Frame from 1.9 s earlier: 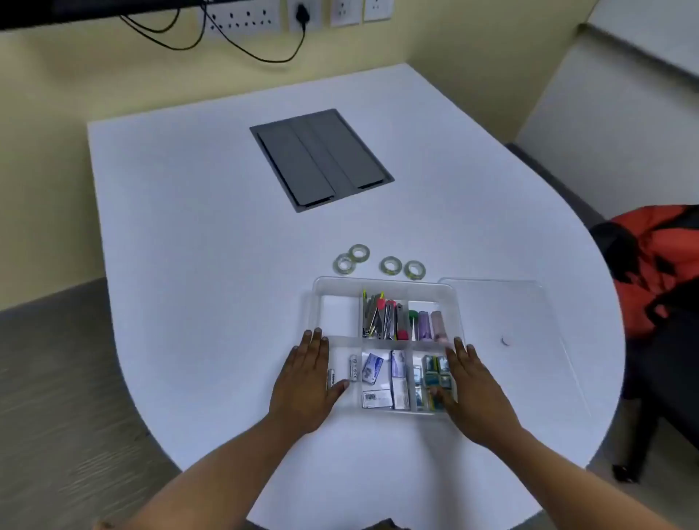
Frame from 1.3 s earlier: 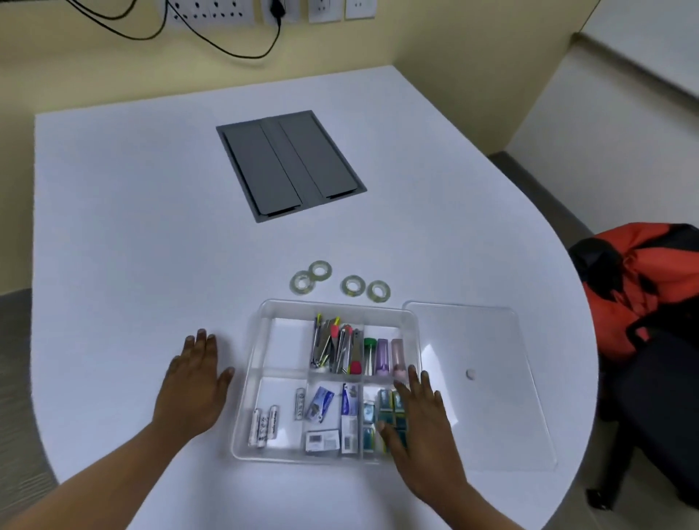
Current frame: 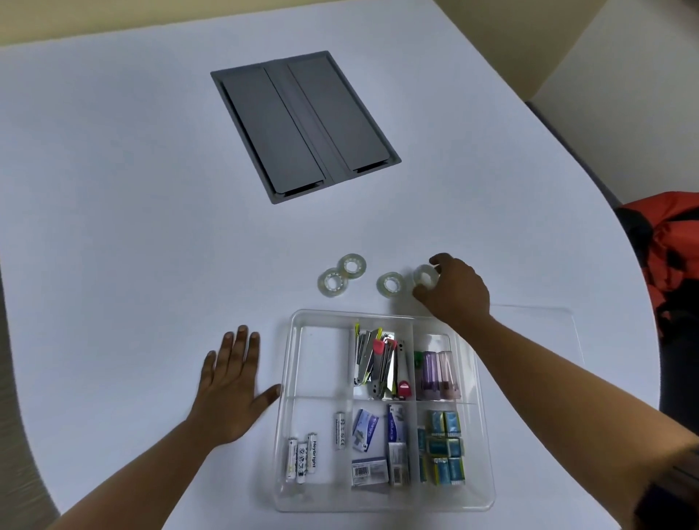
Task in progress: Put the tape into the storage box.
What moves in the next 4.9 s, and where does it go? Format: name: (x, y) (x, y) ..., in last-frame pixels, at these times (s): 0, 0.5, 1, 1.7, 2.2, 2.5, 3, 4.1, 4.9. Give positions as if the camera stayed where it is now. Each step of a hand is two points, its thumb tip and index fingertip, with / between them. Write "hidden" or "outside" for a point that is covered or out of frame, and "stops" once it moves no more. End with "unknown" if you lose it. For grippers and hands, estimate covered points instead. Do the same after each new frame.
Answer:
clear tape roll: (426, 278) (329, 370) (330, 377) stops
clear tape roll: (391, 285) (391, 285) (391, 285) (392, 284) (353, 308) (326, 368) (308, 376) stops
clear tape roll: (333, 282) (333, 282) (333, 282) (333, 282) (333, 282) (333, 282) (333, 282) (334, 280) (321, 355)
left hand: (277, 383)/(249, 335) (278, 385)/(249, 334) (276, 385)/(249, 333) (276, 384)/(249, 335) (277, 383)/(249, 334) (277, 383)/(250, 334) (277, 382)/(250, 334) (346, 298)/(325, 276) (329, 372)/(310, 343)
right hand: (415, 288)/(431, 262) (331, 381)/(337, 370) (337, 372)/(329, 363) (387, 296)/(398, 267) (352, 329)/(353, 316) (318, 383)/(322, 367) (310, 378)/(310, 357) (380, 337)/(393, 303) (380, 339)/(392, 306)

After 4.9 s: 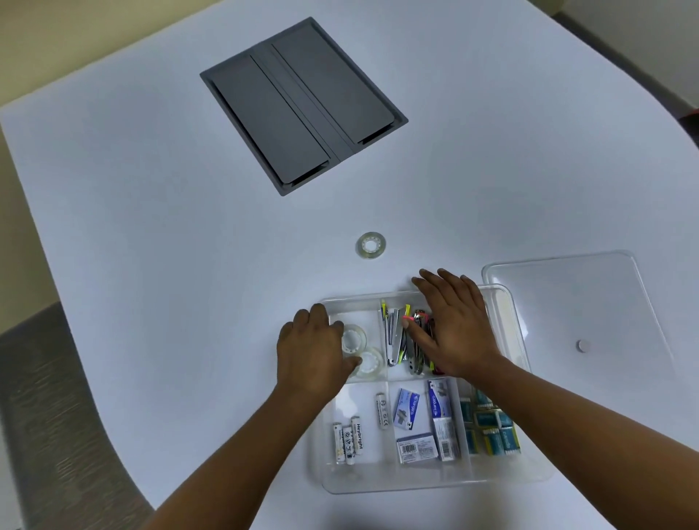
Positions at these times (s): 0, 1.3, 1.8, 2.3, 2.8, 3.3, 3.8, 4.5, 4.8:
clear tape roll: (370, 245) (373, 250) (392, 304) (373, 328) (365, 328) (365, 331) (361, 336) (345, 326) (340, 325)
left hand: (361, 356)/(339, 330) (367, 260)/(375, 241) (393, 327)/(395, 264) (316, 346)/(287, 309) (323, 397)/(265, 336) (321, 423)/(268, 337) stops
right hand: (408, 315)/(418, 279) (410, 310)/(415, 279) (392, 322)/(392, 284) (369, 352)/(375, 333) (383, 344)/(371, 335) (375, 348)/(372, 341) (370, 347)/(370, 347) (370, 340)/(363, 344) (366, 336)/(358, 341)

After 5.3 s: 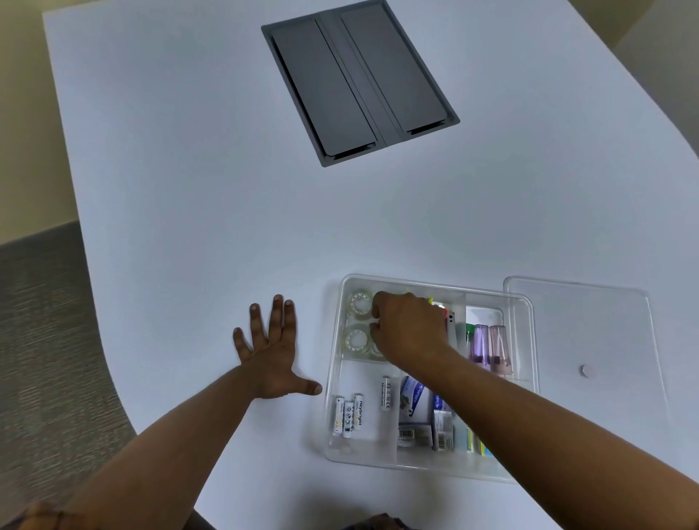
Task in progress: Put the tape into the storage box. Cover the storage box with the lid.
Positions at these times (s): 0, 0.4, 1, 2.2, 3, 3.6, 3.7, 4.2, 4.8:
clear tape roll: (357, 340) (372, 338) (371, 342) (360, 337) stops
clear plastic box lid: (587, 370) (587, 370) (587, 370) (587, 370) (587, 370) outside outside (537, 335) (444, 374)
left hand: (325, 394)/(289, 302) (325, 394)/(289, 302) (325, 394)/(289, 302) (323, 383)/(286, 304) (487, 457)/(504, 389) (566, 448)/(574, 369) (585, 443)/(581, 354) (496, 302)/(438, 231) (386, 438)/(344, 342)
right hand: (376, 319)/(377, 310) (385, 320)/(382, 312) (378, 334)/(385, 331) (507, 388)/(519, 357) (512, 470)/(545, 409) outside outside outside (536, 405)/(565, 365)

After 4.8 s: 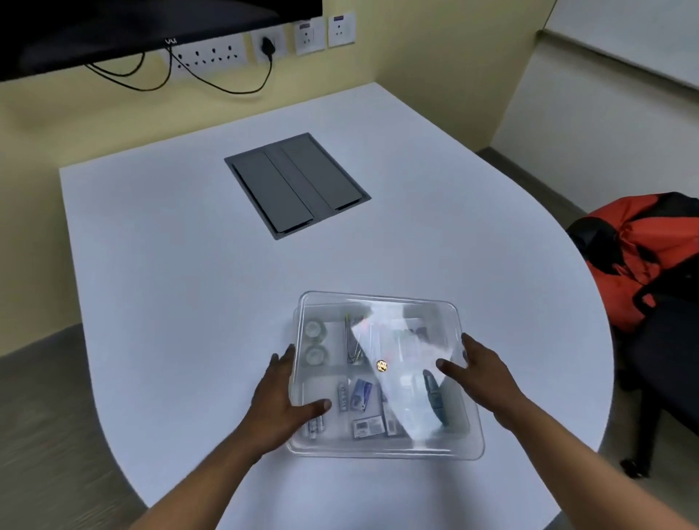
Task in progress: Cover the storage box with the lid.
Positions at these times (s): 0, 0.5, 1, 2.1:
clear plastic box lid: (382, 368) (374, 366) (371, 367) (369, 355)
left hand: (330, 399)/(294, 342) (323, 408)/(286, 347) (313, 440)/(301, 344) (310, 361)/(299, 289)
right hand: (435, 360)/(457, 335) (418, 370)/(435, 328) (452, 436)/(430, 333) (423, 360)/(422, 282)

